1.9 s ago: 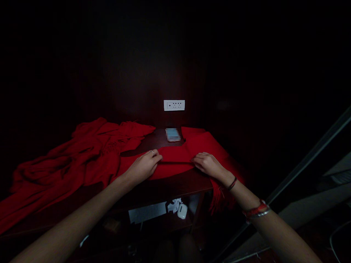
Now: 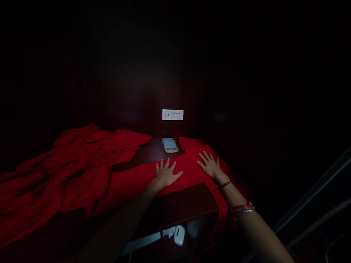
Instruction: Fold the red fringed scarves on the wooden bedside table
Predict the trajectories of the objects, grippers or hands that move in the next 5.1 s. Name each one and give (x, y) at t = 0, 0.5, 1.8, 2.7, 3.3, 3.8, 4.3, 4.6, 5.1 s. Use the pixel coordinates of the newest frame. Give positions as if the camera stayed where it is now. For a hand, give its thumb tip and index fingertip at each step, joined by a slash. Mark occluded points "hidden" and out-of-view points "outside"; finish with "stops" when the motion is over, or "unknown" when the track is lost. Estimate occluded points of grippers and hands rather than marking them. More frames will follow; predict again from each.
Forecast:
red fringed scarf: (178, 169) (177, 171) (157, 175) (138, 180) (135, 181) (135, 182) (134, 177) (137, 179) (153, 176)

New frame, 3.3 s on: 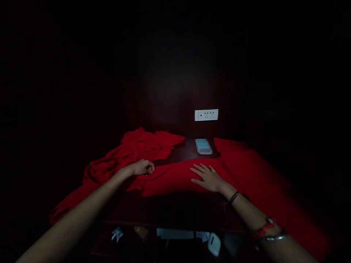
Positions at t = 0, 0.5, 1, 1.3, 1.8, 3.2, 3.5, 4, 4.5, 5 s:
red fringed scarf: (170, 178) (170, 178) (169, 174) (172, 176) (186, 175) (185, 177) (186, 176) (189, 175) (191, 176) (194, 177)
left hand: (155, 172)/(154, 173) (153, 172)/(154, 172) (152, 153)/(153, 153) (162, 160)/(165, 158) (181, 175)/(180, 165) (179, 174)/(178, 163) (180, 177)/(180, 167) (186, 183)/(186, 169) unknown

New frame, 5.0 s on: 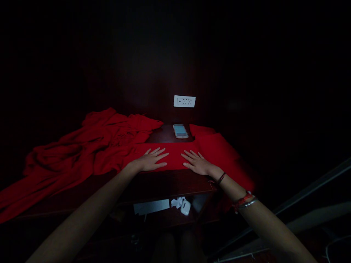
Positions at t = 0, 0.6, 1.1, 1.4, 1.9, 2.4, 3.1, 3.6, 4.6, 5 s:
red fringed scarf: (173, 156) (173, 156) (167, 157) (164, 157) (155, 157) (151, 154) (151, 153) (152, 153) (147, 154) (145, 155)
right hand: (184, 163)/(182, 154) (180, 159)/(179, 148) (171, 156)/(171, 147) (168, 157)/(168, 149) (166, 157)/(165, 148) (161, 170)/(156, 163) (162, 164)/(161, 162) (163, 162)/(163, 163) (171, 163)/(164, 158) (171, 163)/(163, 160)

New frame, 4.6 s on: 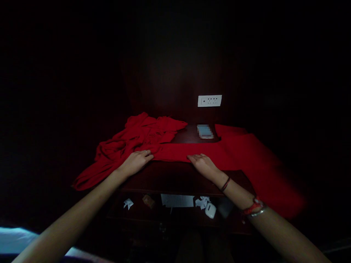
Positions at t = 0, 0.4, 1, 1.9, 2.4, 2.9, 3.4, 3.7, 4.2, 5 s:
red fringed scarf: (173, 153) (171, 153) (174, 157) (174, 156) (173, 157) (174, 159) (182, 158) (182, 159) (188, 158) (207, 158)
left hand: (149, 159)/(152, 159) (136, 158)/(142, 155) (155, 166)/(165, 162) (157, 164)/(162, 164) (158, 168)/(160, 170) (156, 172)/(163, 174) (179, 166)/(178, 157) (179, 167)/(178, 157) (186, 157)/(183, 149) (199, 153)/(195, 146)
right hand: (194, 162)/(188, 158) (195, 162)/(187, 159) (191, 166)/(186, 161) (190, 165)/(187, 166) (186, 169)/(186, 171) (187, 171)/(182, 171) (188, 167)/(185, 158) (188, 168)/(186, 158) (192, 160)/(193, 151) (248, 143)/(250, 142)

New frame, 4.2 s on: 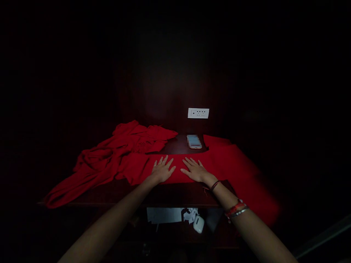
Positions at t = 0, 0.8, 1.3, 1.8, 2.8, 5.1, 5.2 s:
red fringed scarf: (177, 168) (195, 167) (181, 169) (174, 169) (176, 155) (173, 166) (172, 167)
left hand: (176, 166)/(173, 159) (188, 162)/(184, 155) (177, 160)/(175, 154) (170, 156)/(172, 152) (184, 136)/(185, 133) (133, 130)/(128, 123) (136, 130)/(133, 122)
right hand: (181, 169)/(183, 160) (232, 153)/(233, 152) (195, 183)/(191, 178) (190, 183)/(186, 182) (204, 162)/(196, 156) (200, 181)/(198, 170) (200, 181)/(198, 170)

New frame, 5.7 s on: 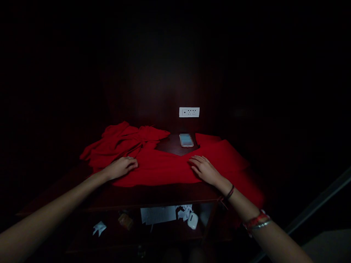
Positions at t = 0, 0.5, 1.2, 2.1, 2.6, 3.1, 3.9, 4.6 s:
red fringed scarf: (163, 168) (164, 169) (165, 153) (166, 160) (139, 157) (144, 154) (155, 164) (172, 165)
left hand: (138, 164)/(138, 168) (140, 156)/(140, 159) (146, 137)/(145, 140) (129, 158)/(132, 153) (67, 146)/(75, 139) (80, 131)/(85, 127) unknown
right hand: (193, 166)/(188, 160) (186, 152)/(185, 153) (188, 144)/(186, 138) (204, 129)/(203, 132) (204, 130)/(203, 133) (185, 134)/(185, 135) (197, 157)/(195, 149) (206, 160)/(205, 155)

